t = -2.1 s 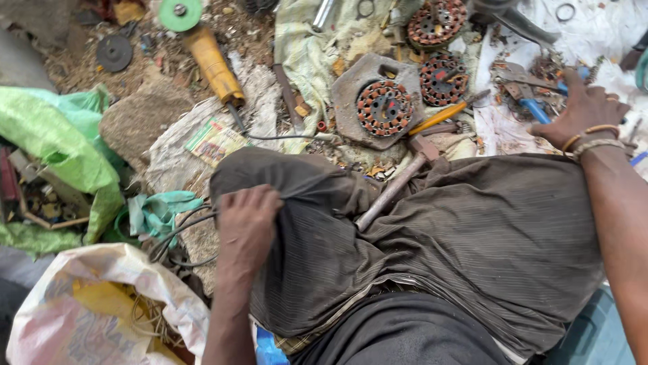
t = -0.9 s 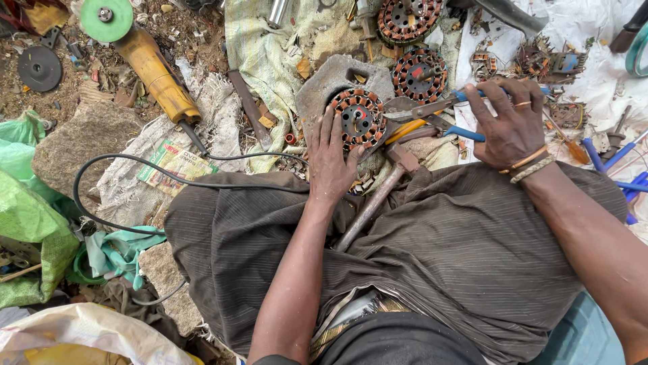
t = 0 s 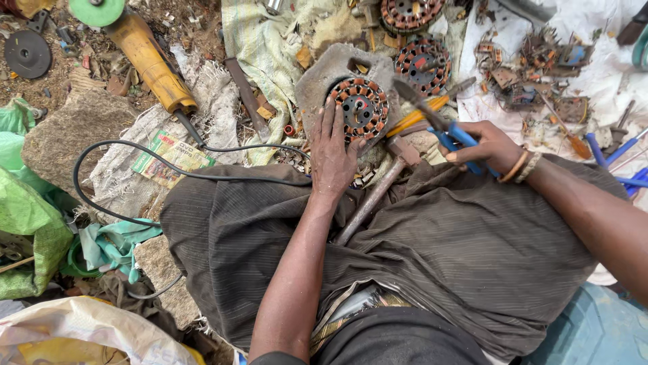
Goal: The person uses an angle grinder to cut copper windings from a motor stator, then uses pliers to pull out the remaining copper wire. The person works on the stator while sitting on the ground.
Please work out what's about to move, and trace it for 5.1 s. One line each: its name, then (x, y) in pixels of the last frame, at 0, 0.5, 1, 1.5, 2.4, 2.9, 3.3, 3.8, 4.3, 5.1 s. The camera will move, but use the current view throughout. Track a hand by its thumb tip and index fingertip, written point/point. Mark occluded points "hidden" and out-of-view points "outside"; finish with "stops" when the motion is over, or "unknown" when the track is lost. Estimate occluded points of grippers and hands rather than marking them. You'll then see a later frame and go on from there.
yellow angle grinder with green disc: (142, 53) (142, 53) (142, 53) (136, 47) (156, 157) (371, 179) (528, 196) (462, 101) (474, 113) (463, 107)
blue-handled metal snips: (437, 122) (528, 76) (493, 99) (493, 137) stops
left hand: (360, 142)/(338, 106) (361, 294)/(342, 272) (255, 173)/(255, 161) (193, 91)/(136, 74) (261, 252)/(118, 161) unknown
right hand: (452, 158)/(443, 142) (515, 120)/(565, 75) (492, 121)/(516, 80) (526, 250)/(517, 245) (426, 359)/(459, 248) (438, 361)/(421, 242) (476, 115)/(443, 77) (433, 126)/(442, 79) (460, 144)/(485, 113) (455, 139)/(490, 104)

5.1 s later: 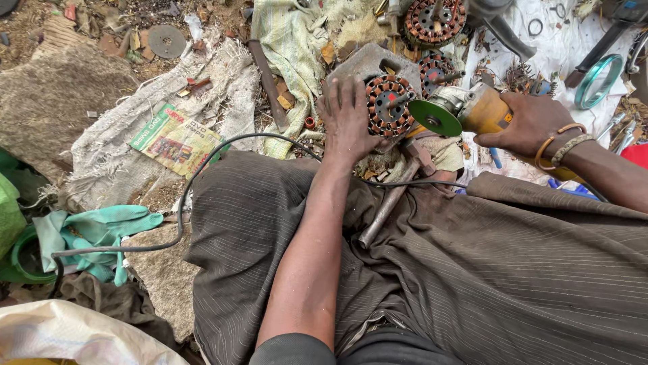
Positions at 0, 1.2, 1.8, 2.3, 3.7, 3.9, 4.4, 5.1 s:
yellow angle grinder with green disc: (487, 114) (480, 116) (506, 113) (485, 115) (479, 118) (476, 116) (506, 121) (487, 118)
left hand: (383, 145)/(360, 81) (386, 149)/(371, 79) (386, 150)/(381, 73) (387, 146)/(368, 77) (392, 142)/(366, 80) (392, 141)/(365, 79) (381, 141)/(378, 72) (397, 144)/(374, 74)
right hand: (477, 142)/(502, 115) (469, 149)/(496, 115) (495, 143)/(520, 116) (476, 145)/(502, 113) (464, 148)/(490, 107) (465, 148)/(496, 119) (491, 152)/(518, 132) (474, 150)/(501, 125)

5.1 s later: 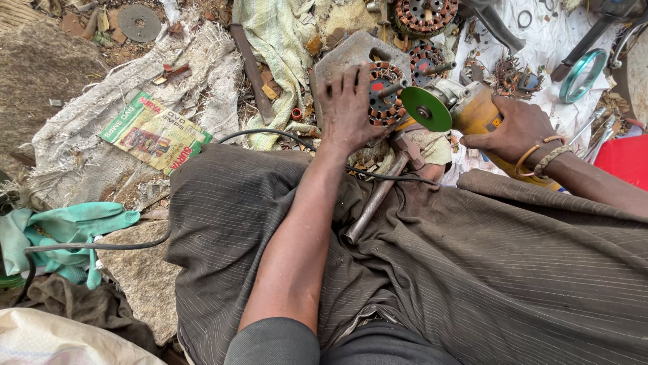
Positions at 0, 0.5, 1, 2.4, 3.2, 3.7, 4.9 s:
yellow angle grinder with green disc: (477, 112) (473, 112) (467, 114) (471, 119) (492, 110) (475, 113) (492, 109)
right hand: (463, 144)/(490, 119) (457, 143)/(482, 116) (452, 144)/(476, 108) (456, 147)/(484, 126) (474, 140)/(502, 116) (460, 144)/(486, 122) (472, 138)/(502, 116)

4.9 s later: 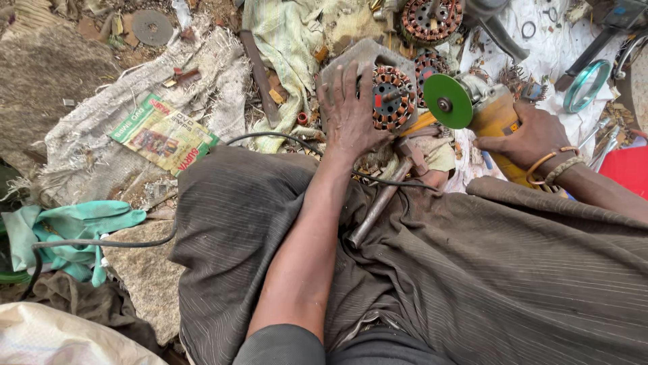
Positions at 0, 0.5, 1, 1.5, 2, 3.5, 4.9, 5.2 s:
yellow angle grinder with green disc: (496, 117) (478, 121) (469, 120) (478, 122) (478, 122) (479, 123) (478, 120) (474, 121)
right hand: (476, 145)/(506, 124) (462, 150)/(489, 127) (454, 151)/(478, 113) (465, 150)/(489, 116) (463, 151)/(485, 126) (464, 152)/(489, 133) (462, 149)/(485, 125) (458, 149)/(482, 122)

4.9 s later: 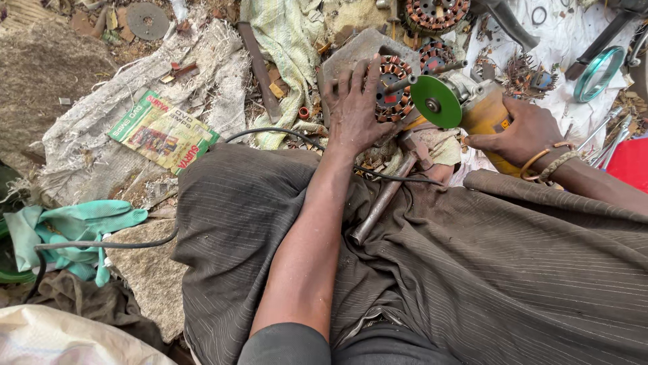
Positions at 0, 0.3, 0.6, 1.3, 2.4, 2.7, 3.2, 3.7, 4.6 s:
yellow angle grinder with green disc: (485, 113) (481, 113) (478, 112) (495, 112) (472, 118) (473, 121) (482, 118) (474, 117) (485, 116)
left hand: (400, 135)/(376, 56) (395, 140)/(372, 59) (393, 138)/(368, 60) (401, 135)/(372, 60) (398, 139)/(372, 59) (391, 138)/(370, 63) (395, 136)/(376, 57) (395, 134)/(363, 58) (395, 136)/(369, 61)
right hand: (469, 143)/(492, 117) (464, 143)/(489, 114) (461, 143)/(484, 102) (475, 143)/(504, 121) (457, 146)/(484, 127) (460, 149)/(486, 130) (466, 149)/(490, 130) (459, 147)/(482, 125) (465, 146)/(496, 127)

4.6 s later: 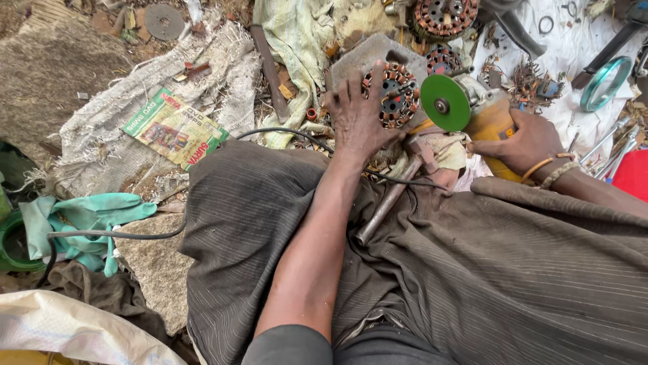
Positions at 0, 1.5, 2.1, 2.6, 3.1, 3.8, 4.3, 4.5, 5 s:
yellow angle grinder with green disc: (491, 121) (475, 128) (486, 123) (477, 130) (481, 126) (473, 120) (470, 113) (469, 113) (473, 118)
left hand: (401, 139)/(377, 65) (407, 136)/(369, 64) (402, 138)/(379, 65) (394, 140)/(376, 67) (397, 141)/(379, 68) (382, 134)/(373, 61) (387, 136)/(369, 63) (391, 138)/(368, 63) (393, 134)/(368, 63)
right hand: (470, 150)/(502, 132) (459, 158)/(484, 138) (469, 151)/(495, 135) (462, 160)/(488, 141) (462, 153)/(486, 139) (457, 148)/(483, 128) (455, 143)/(484, 120) (453, 141)/(483, 117) (457, 145)/(488, 122)

